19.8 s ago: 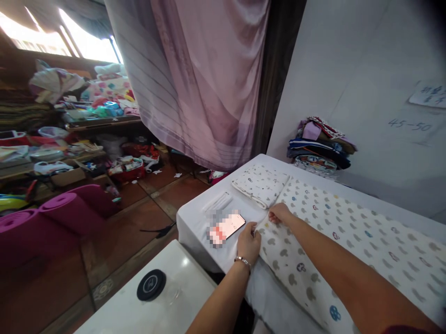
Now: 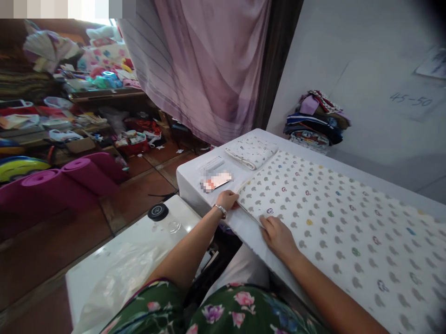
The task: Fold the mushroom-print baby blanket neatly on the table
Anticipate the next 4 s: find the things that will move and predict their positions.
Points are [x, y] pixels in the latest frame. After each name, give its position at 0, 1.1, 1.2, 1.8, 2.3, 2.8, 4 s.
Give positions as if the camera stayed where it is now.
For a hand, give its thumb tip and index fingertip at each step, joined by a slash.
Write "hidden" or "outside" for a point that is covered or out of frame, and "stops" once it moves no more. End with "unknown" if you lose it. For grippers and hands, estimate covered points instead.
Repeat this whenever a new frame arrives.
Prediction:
white mushroom-print baby blanket: [348, 221] [357, 230] [357, 230] [358, 231] [356, 230] [355, 229] [371, 233]
left hand: [239, 197]/[237, 198] [240, 196]/[239, 197] [240, 196]/[239, 197] [238, 198]/[238, 198] [239, 199]/[237, 194] [250, 210]/[244, 209] [246, 209]/[242, 209]
right hand: [264, 228]/[259, 219] [271, 229]/[266, 227] [270, 229]/[268, 230] [267, 237]/[264, 238] [261, 235]/[258, 229] [260, 231]/[255, 224] [355, 244]/[346, 237]

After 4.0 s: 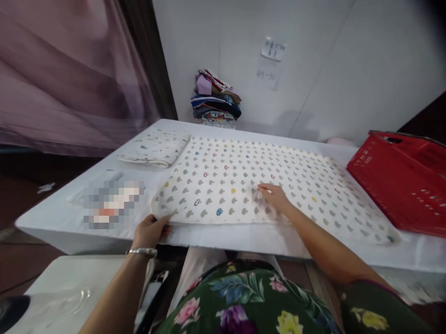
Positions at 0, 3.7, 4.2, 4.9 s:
white mushroom-print baby blanket: [263, 178] hidden [261, 174] [231, 175]

